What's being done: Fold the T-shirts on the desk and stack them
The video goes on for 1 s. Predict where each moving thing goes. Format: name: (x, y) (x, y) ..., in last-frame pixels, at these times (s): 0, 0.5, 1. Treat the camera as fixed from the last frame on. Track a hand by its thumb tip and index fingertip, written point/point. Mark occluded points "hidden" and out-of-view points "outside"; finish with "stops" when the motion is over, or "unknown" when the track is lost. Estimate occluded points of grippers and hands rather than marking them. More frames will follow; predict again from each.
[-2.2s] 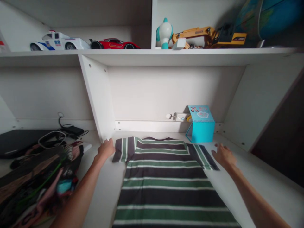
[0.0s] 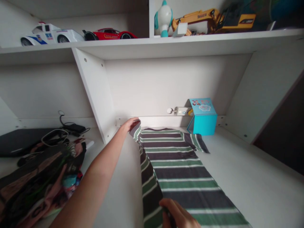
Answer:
green and gray striped T-shirt: hidden (178, 173) (170, 171)

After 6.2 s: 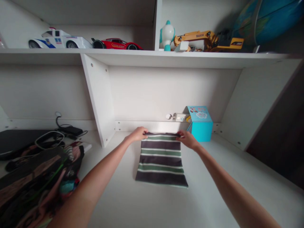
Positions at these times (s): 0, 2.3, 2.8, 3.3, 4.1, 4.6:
green and gray striped T-shirt: (161, 160) (272, 198) stops
dark gray printed T-shirt: (29, 177) (29, 177) (24, 178) (16, 178) (176, 164) (167, 202)
left hand: (147, 138)/(148, 137) (120, 167)/(122, 167) unknown
right hand: (177, 137)/(177, 136) (184, 196)/(178, 185) (178, 202)/(172, 191) (180, 203)/(174, 192) (179, 185)/(178, 167) (198, 203)/(187, 186)

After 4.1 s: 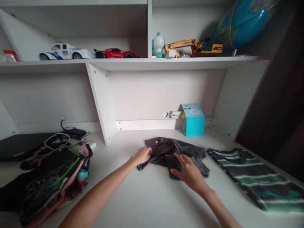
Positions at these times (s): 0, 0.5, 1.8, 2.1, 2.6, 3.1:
dark gray printed T-shirt: (172, 154) (164, 182) (168, 125) (169, 126) (169, 169) (163, 169)
left hand: (150, 155)/(153, 152) (142, 180)/(151, 177) (122, 97)/(123, 99) (121, 129)/(125, 126) (138, 144)/(142, 143) unknown
right hand: (174, 168)/(173, 155) (189, 179)/(180, 167) (212, 86)/(208, 87) (224, 128)/(215, 122) (195, 150)/(191, 150) (179, 144)/(179, 139)

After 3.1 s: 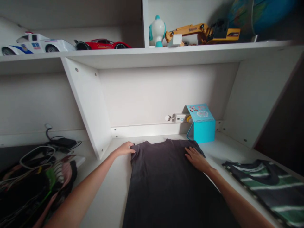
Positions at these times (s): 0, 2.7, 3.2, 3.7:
dark gray printed T-shirt: (169, 187) (183, 200) (178, 194) (186, 198)

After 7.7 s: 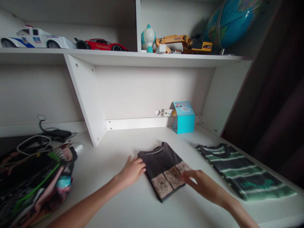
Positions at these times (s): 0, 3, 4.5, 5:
dark gray printed T-shirt: (165, 170) hidden (230, 166) (230, 166)
black T-shirt: (24, 177) (7, 197) (158, 189) (157, 113)
left hand: (146, 171)/(147, 173) (82, 150)/(70, 162) (114, 186)/(106, 188) (103, 94)/(102, 100)

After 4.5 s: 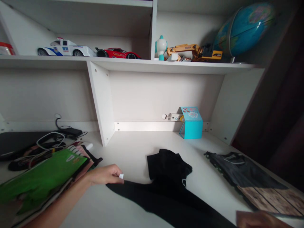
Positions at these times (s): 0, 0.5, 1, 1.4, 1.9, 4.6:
black T-shirt: (169, 190) (171, 115) (171, 176) (169, 172) (166, 173) (169, 170)
left hand: (126, 183)/(118, 184) (121, 96)/(120, 102) (138, 176)/(136, 180) (147, 141)/(147, 143) (129, 143)/(127, 140) (143, 141)/(145, 138)

